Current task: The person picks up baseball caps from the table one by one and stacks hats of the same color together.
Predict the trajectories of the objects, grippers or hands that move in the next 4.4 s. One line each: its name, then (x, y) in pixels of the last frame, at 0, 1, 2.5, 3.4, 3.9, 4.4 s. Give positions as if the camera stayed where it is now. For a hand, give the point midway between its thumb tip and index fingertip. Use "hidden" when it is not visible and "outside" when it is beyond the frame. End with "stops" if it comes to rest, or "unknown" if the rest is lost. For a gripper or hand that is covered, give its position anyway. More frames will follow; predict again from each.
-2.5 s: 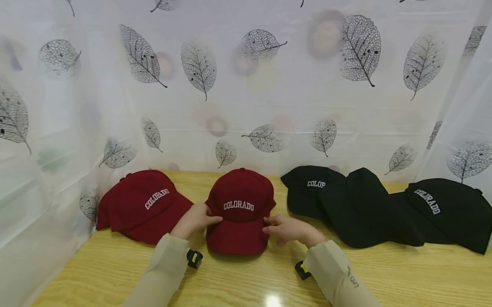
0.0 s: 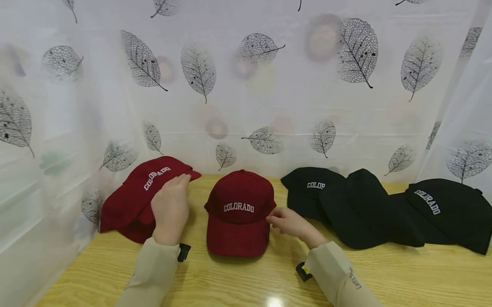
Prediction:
red Colorado baseball cap: (149, 188) (218, 159) (245, 166) (241, 190) (239, 199) (240, 213)
left hand: (184, 180) (232, 188) (207, 180) (211, 202) (217, 216) (215, 230)
right hand: (267, 221) (273, 192) (277, 189) (267, 207) (262, 214) (260, 235)

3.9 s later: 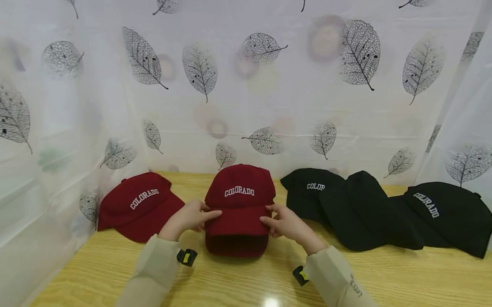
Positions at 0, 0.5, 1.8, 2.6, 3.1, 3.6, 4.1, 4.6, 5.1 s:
red Colorado baseball cap: (239, 200) (240, 213) stops
left hand: (217, 216) (215, 230) (214, 231) (215, 230) (215, 228) (213, 224) (183, 214) (172, 217) (170, 202)
right hand: (262, 214) (259, 236) (259, 232) stops

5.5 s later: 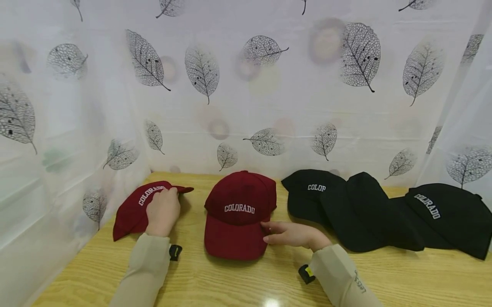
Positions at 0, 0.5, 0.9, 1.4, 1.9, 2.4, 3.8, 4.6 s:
red Colorado baseball cap: (144, 206) (152, 191) (167, 174) (198, 154) (235, 162) (253, 171) (245, 178) (242, 176)
left hand: (176, 195) (174, 183) (178, 176) (193, 173) (229, 189) (244, 202) (206, 175) (203, 177)

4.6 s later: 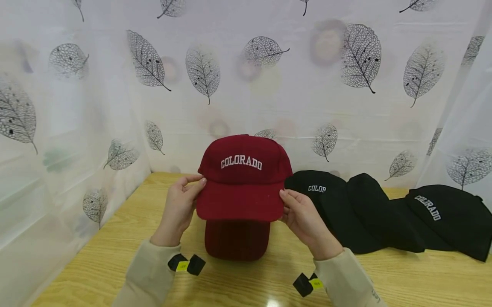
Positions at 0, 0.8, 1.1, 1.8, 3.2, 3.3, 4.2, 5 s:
red Colorado baseball cap: (243, 177) (241, 175) (241, 180) (241, 194) (240, 214) (240, 213) (252, 232) (252, 233)
left hand: (203, 178) (204, 182) (207, 187) (210, 201) (215, 224) (214, 224) (221, 239) (244, 203)
right hand: (278, 195) (276, 197) (272, 201) (270, 208) (264, 233) (264, 231) (283, 244) (262, 206)

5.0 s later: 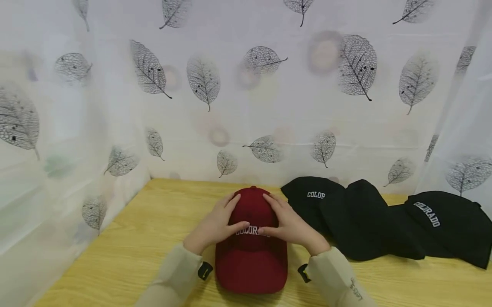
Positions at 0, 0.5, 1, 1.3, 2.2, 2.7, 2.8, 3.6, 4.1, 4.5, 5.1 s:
red Colorado baseball cap: (251, 240) (252, 235) (253, 229) (252, 229) (252, 238) (248, 235) (248, 233) (244, 229) (244, 226) (243, 221) (243, 220)
left hand: (243, 209) (247, 216) (253, 215) (249, 213) (220, 236) (222, 242) (222, 240) (217, 254) (222, 250) (222, 244) (208, 233)
right hand: (261, 212) (257, 212) (256, 212) (256, 212) (286, 236) (270, 249) (267, 248) (265, 263) (261, 259) (261, 252) (266, 239)

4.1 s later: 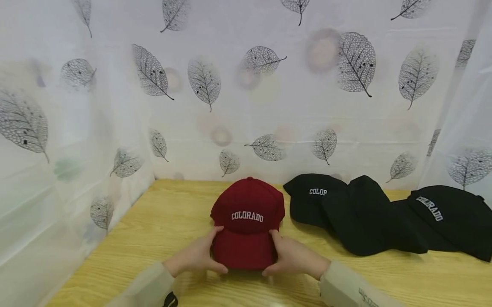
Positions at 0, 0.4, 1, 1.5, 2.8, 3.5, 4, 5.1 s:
red Colorado baseball cap: (247, 223) (246, 218) (247, 217) (232, 215) (224, 208) stops
black baseball cap: (369, 217) (369, 217) (369, 217) (369, 217) (369, 217) (369, 217) (374, 214) (381, 205)
left hand: (226, 247) (227, 241) (212, 231) (204, 232) (242, 210) (267, 203) (266, 205) (269, 206)
right hand: (265, 255) (264, 249) (270, 236) (251, 235) (293, 216) (325, 216) (337, 224) (362, 185)

